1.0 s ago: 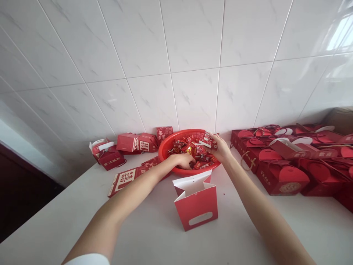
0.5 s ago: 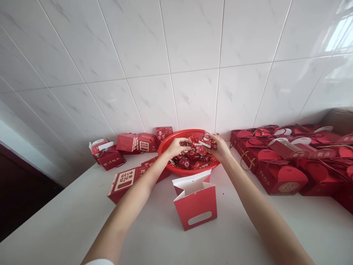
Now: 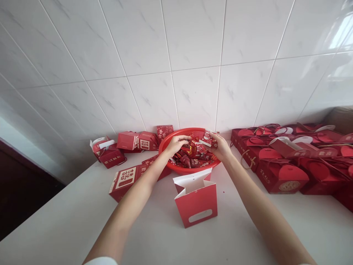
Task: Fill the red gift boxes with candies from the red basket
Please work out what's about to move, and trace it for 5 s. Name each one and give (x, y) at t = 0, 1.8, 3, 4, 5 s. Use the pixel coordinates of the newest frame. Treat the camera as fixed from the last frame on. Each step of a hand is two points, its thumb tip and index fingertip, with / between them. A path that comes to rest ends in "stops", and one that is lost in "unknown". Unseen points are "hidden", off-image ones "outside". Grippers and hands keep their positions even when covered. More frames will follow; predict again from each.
left hand: (187, 142)/(192, 138) (201, 166)/(208, 163) (201, 139)/(200, 142) (213, 158)/(209, 156) (182, 139)/(185, 137)
right hand: (207, 133)/(208, 133) (208, 132)/(211, 132) (208, 132)/(211, 132) (215, 131)/(216, 131) (199, 137)/(201, 129)

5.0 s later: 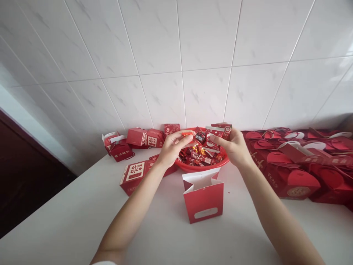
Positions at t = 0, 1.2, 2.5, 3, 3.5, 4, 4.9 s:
red paper gift bag with oval window: (204, 198) (203, 194) (204, 194) (204, 193) (203, 193) (206, 194) (200, 179)
handful of red-wrapped candies: (217, 133) (213, 162) (206, 170) (208, 159) (202, 174) (203, 182) (203, 195)
left hand: (193, 137)/(195, 136) (201, 187)/(203, 165) (201, 186)/(202, 173) (201, 186)/(204, 168) (200, 185)/(205, 168) (201, 190)/(206, 174) (188, 160)/(193, 142)
right hand: (210, 136)/(212, 129) (212, 167)/(203, 159) (208, 174)/(198, 168) (197, 167)/(204, 163) (200, 172)/(199, 175) (201, 182)/(201, 191) (205, 159)/(198, 144)

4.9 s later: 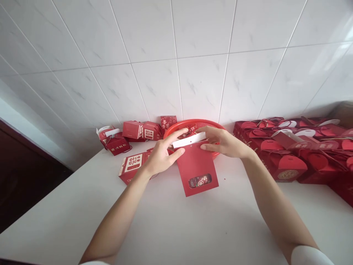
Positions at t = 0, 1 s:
red paper gift bag with oval window: (197, 166) (217, 191)
handful of red-wrapped candies: (200, 180) (218, 210)
left hand: (185, 149)/(189, 132) (202, 171)/(208, 168)
right hand: (201, 147)/(194, 133) (225, 168)/(220, 167)

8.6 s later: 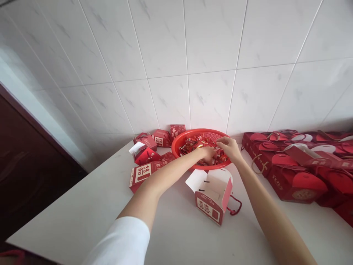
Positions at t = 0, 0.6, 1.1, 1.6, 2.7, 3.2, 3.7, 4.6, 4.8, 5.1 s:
handful of red and gold wrapped candies: (219, 152) (210, 149) (208, 149) (208, 149) (210, 149) (210, 147) (210, 147) (214, 146) (212, 146) (211, 145)
left hand: (209, 166)/(215, 163) (206, 151)/(207, 151) (210, 142)/(208, 146) (209, 143)/(209, 150) (201, 152)/(200, 150) (202, 141)/(205, 140) (196, 141)/(201, 143) (212, 135)/(206, 141) (214, 135)/(211, 140) (199, 127)/(200, 132)
right hand: (217, 143)/(216, 143) (215, 143)/(214, 144) (204, 153)/(207, 149) (211, 152)/(209, 147) (212, 144)/(214, 143) (209, 140)/(212, 142) (215, 138)/(217, 138) (225, 134)/(225, 135) (217, 135)/(220, 138) (215, 135)/(217, 137)

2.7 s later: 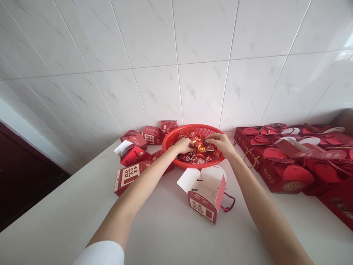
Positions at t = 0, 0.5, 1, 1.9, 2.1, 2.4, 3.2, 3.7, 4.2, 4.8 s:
left hand: (194, 150)/(193, 148) (195, 138)/(198, 137) (188, 138)/(193, 140) (205, 132)/(199, 137) (207, 131)/(204, 137) (191, 124)/(192, 128) (183, 131)/(185, 132) (188, 132)/(187, 131) (199, 131)/(200, 128) (192, 132)/(197, 132)
right hand: (205, 141)/(207, 140) (202, 136)/(205, 139) (208, 135)/(210, 135) (218, 130)/(219, 131) (210, 131)/(213, 134) (208, 131)/(210, 133) (209, 131)/(210, 133) (209, 131)/(210, 132) (207, 130)/(207, 133) (207, 132)/(208, 132)

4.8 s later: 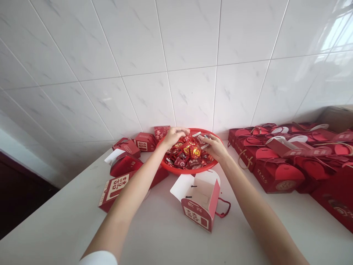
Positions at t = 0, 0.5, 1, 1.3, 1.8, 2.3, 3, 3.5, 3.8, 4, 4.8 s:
left hand: (185, 137)/(190, 137) (181, 151)/(179, 147) unknown

